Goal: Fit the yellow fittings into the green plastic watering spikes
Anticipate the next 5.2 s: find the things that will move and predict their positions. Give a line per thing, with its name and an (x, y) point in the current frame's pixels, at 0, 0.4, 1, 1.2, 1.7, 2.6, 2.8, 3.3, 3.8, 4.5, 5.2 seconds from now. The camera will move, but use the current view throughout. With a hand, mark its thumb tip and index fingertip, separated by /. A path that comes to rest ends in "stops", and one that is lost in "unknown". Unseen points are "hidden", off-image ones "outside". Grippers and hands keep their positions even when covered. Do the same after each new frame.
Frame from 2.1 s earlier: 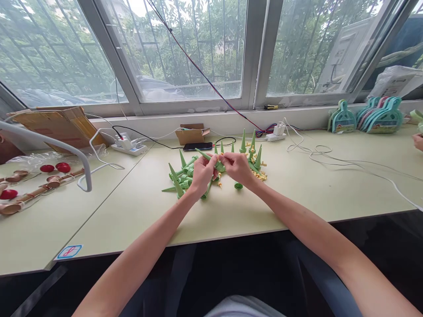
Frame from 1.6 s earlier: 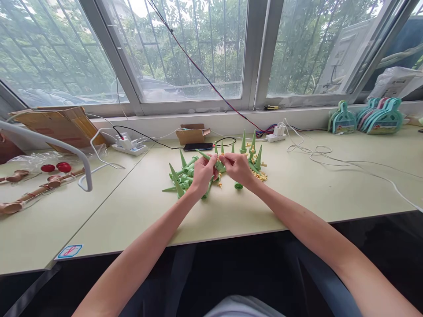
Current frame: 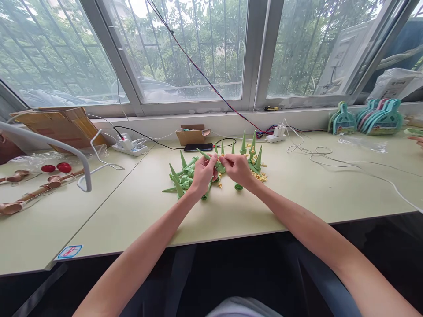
green plastic watering spike: (213, 162) (214, 161) (215, 161) (215, 161) (217, 161) (216, 161) (214, 159) (214, 160) (218, 164) (217, 160) (226, 161)
left hand: (220, 153)/(216, 161) (221, 152)/(218, 160) (224, 157)/(220, 165) (224, 158)/(221, 165) (222, 158)/(221, 163) (224, 159)/(222, 165) (222, 156)/(218, 166) (222, 159)/(220, 165) (221, 168)/(227, 156) (216, 151)/(216, 159) (228, 157)/(226, 167)
right hand: (220, 157)/(229, 168) (220, 154)/(226, 167) (223, 154)/(230, 167) (224, 154)/(231, 168) (224, 155)/(229, 162) (224, 156)/(231, 166) (223, 157)/(230, 167) (223, 157)/(230, 166) (227, 154)/(231, 163) (226, 154)/(228, 163) (231, 150)/(234, 162)

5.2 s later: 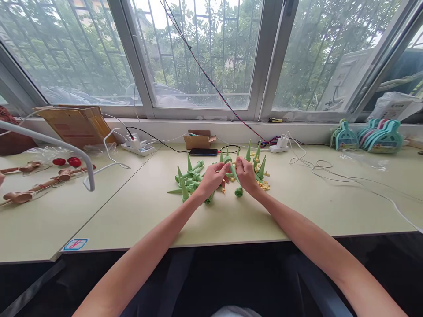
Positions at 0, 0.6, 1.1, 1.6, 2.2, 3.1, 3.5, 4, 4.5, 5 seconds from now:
green plastic watering spike: (231, 167) (230, 165) (227, 164) (228, 167) (228, 166) (229, 164) (229, 162) (230, 160) (226, 160) (224, 162)
left hand: (234, 163)/(230, 173) (234, 166)/(230, 169) (223, 155)/(227, 176) (223, 157)/(228, 180) (224, 157)/(231, 179) (233, 162)/(232, 164) (233, 164)/(234, 162) (230, 165)/(233, 158) (226, 161)/(230, 161) (222, 159)/(220, 181)

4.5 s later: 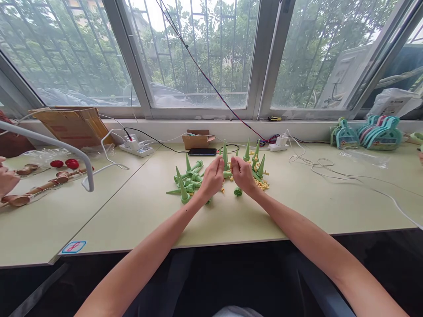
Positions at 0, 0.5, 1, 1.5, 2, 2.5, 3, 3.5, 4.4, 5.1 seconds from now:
left hand: (224, 161)/(229, 161) (221, 159)/(219, 181) (222, 160)/(223, 176) (225, 160)/(225, 176) stops

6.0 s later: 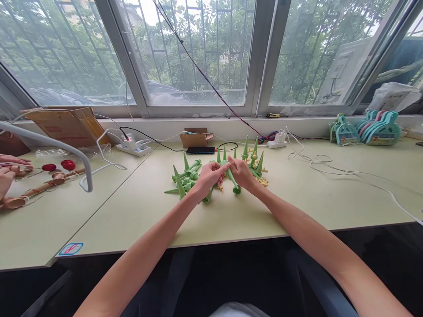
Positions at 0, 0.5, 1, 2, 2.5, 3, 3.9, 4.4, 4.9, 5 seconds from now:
left hand: (233, 164)/(221, 172) (234, 165)/(223, 170) (233, 163)/(222, 167) (231, 162)/(222, 164) (232, 165)/(224, 163) (232, 167)/(223, 164) stops

